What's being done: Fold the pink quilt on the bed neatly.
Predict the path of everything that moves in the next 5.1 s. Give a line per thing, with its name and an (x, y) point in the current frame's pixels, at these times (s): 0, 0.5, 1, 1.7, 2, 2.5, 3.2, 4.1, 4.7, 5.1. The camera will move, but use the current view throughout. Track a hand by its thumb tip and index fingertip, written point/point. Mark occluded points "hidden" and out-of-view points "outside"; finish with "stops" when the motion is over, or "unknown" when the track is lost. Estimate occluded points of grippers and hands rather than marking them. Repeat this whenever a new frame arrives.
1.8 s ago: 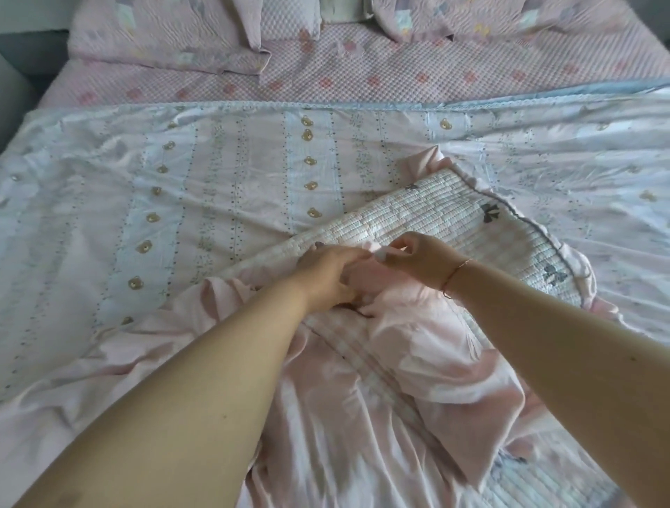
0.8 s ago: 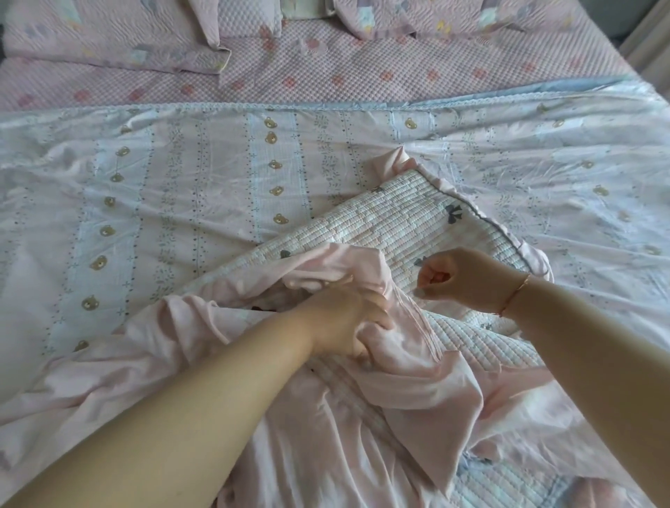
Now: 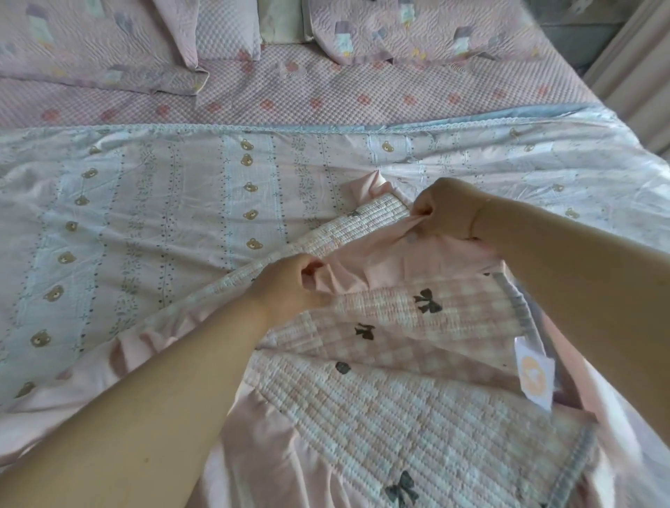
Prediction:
pink ruffled quilt with bow pattern: (351, 382) (347, 360) (322, 373) (312, 442) (321, 429) (342, 439) (346, 395) (274, 496) outside (265, 495)
left hand: (342, 300)/(327, 277) (300, 257)/(287, 269) (281, 271)/(272, 257) (290, 391)/(289, 379) (244, 362)/(232, 352) (295, 337)/(304, 345) (303, 275)/(311, 275) (259, 392)/(255, 421) (235, 389)/(259, 400) (209, 309)/(239, 309)
right hand: (403, 231)/(411, 228) (389, 244)/(389, 225) (338, 263)/(343, 259) (385, 310)/(398, 327) (511, 356)/(509, 394) (453, 309)/(445, 305) (442, 200)/(440, 202) (291, 356)/(283, 419) (353, 440)/(343, 439) (391, 355)/(393, 335)

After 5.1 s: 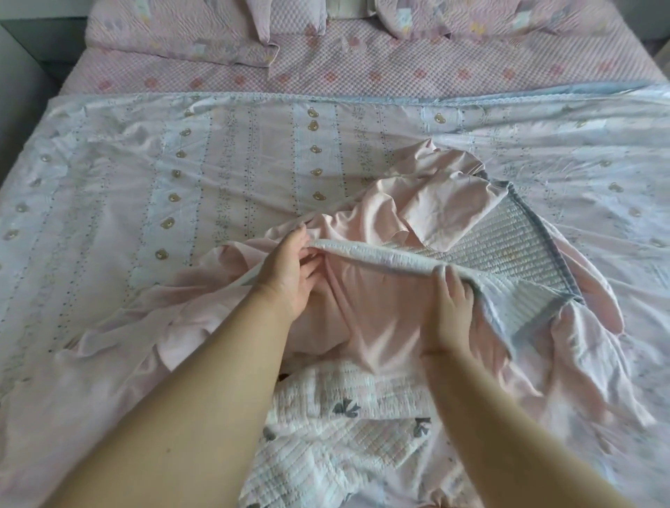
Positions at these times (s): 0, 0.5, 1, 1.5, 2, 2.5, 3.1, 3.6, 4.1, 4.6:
pink ruffled quilt with bow pattern: (340, 356) (343, 334) (334, 352) (329, 335) (336, 327) (353, 325) (378, 321) (386, 315) (381, 304) (374, 319)
left hand: (305, 226)/(322, 232) (300, 208)/(308, 209) (299, 273)/(314, 283) (268, 217)/(270, 226) (290, 230)/(292, 234) (354, 251)/(347, 236) (403, 248)/(398, 254) (421, 241)/(408, 235) (407, 224)/(393, 219) (472, 293)/(463, 259)
right hand: (441, 266)/(441, 260) (396, 182)/(392, 184) (418, 254)/(412, 284) (389, 221)/(389, 190) (364, 204)/(363, 200) (364, 233)/(357, 238) (476, 217)/(495, 209) (494, 212)/(508, 226) (489, 192)/(505, 184) (553, 256)/(568, 251)

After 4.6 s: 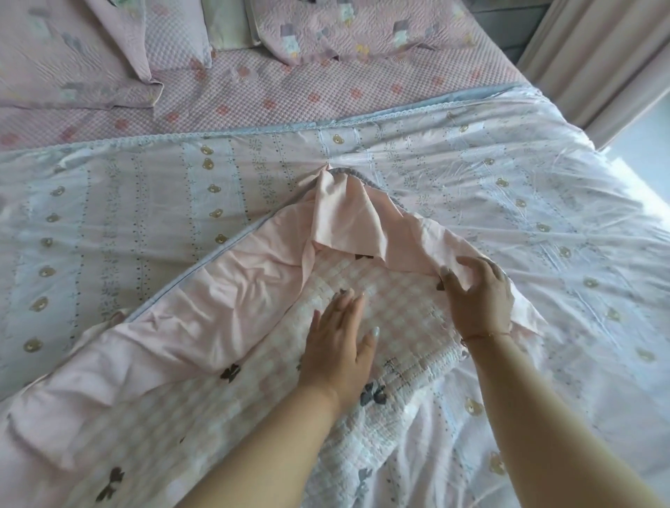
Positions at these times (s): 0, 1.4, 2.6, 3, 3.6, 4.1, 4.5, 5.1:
pink ruffled quilt with bow pattern: (283, 372) (231, 407) outside outside outside outside outside outside
left hand: (374, 324)/(363, 288) (299, 354)/(277, 321) outside outside outside outside outside outside
right hand: (445, 267)/(459, 258) (329, 321)/(334, 284) outside outside outside outside outside outside

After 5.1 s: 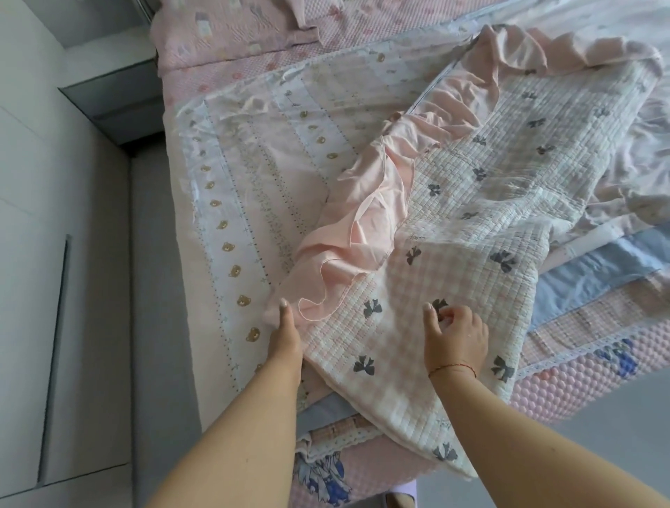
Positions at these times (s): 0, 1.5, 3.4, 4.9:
pink ruffled quilt with bow pattern: (450, 215) (406, 243) (437, 175) (443, 163)
left hand: (281, 295)/(294, 320) (236, 261)/(221, 255) (266, 212)/(268, 240) (338, 246)/(375, 282)
right hand: (431, 301)/(443, 313) (419, 391)/(436, 407) (519, 251)/(516, 240) (502, 144)/(485, 211)

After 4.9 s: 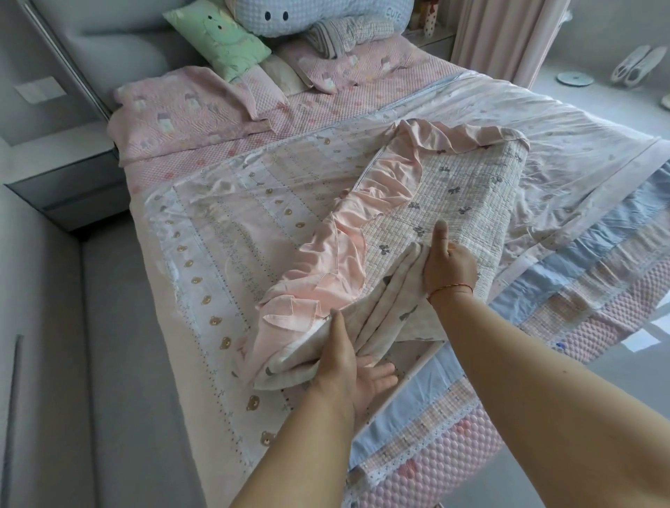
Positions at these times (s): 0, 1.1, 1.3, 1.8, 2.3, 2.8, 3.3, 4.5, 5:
pink ruffled quilt with bow pattern: (403, 236) (440, 223) (440, 215) (452, 202) (450, 196) (436, 204) (430, 199) stops
left hand: (337, 306)/(366, 330) (398, 193)/(378, 218) (398, 187)/(378, 214) (442, 163)/(413, 181) (431, 187)/(423, 194) (329, 214)/(318, 225) (337, 153)/(339, 178) (370, 197)/(358, 192) (400, 188)/(395, 179)
right hand: (440, 220)/(438, 266) (561, 204)/(521, 243) (551, 194)/(516, 233) (558, 181)/(528, 213) (511, 169)/(500, 189) (409, 194)/(411, 212) (432, 153)/(412, 162) (439, 212)/(442, 215) (451, 195)/(462, 206)

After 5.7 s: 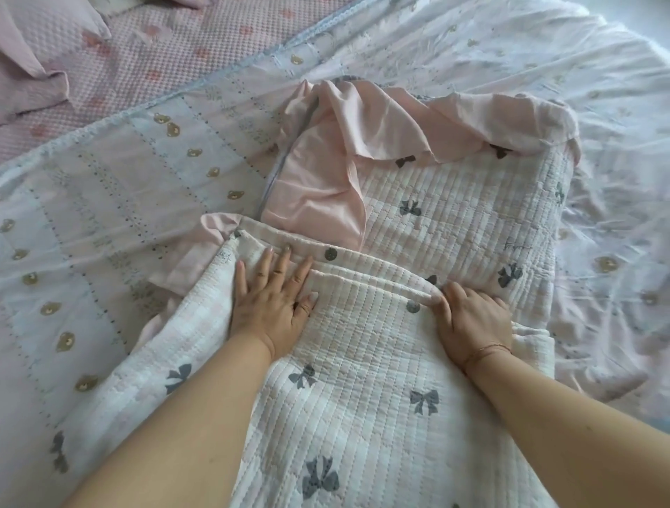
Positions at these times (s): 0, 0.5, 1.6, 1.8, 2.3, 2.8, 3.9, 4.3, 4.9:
pink ruffled quilt with bow pattern: (366, 299) (372, 325) (381, 373) (372, 367) (383, 395) (423, 488) outside outside (480, 298)
left hand: (313, 288)/(306, 250) (315, 343)/(292, 303) (218, 395)/(151, 340) (227, 399)/(143, 336) (254, 443)/(186, 389) outside outside outside (132, 158)/(234, 204)
right hand: (434, 289)/(446, 309) (422, 332)/(454, 290) (432, 481)/(546, 478) (434, 470)/(519, 471) (457, 495)/(474, 472) outside outside outside outside/(669, 222)

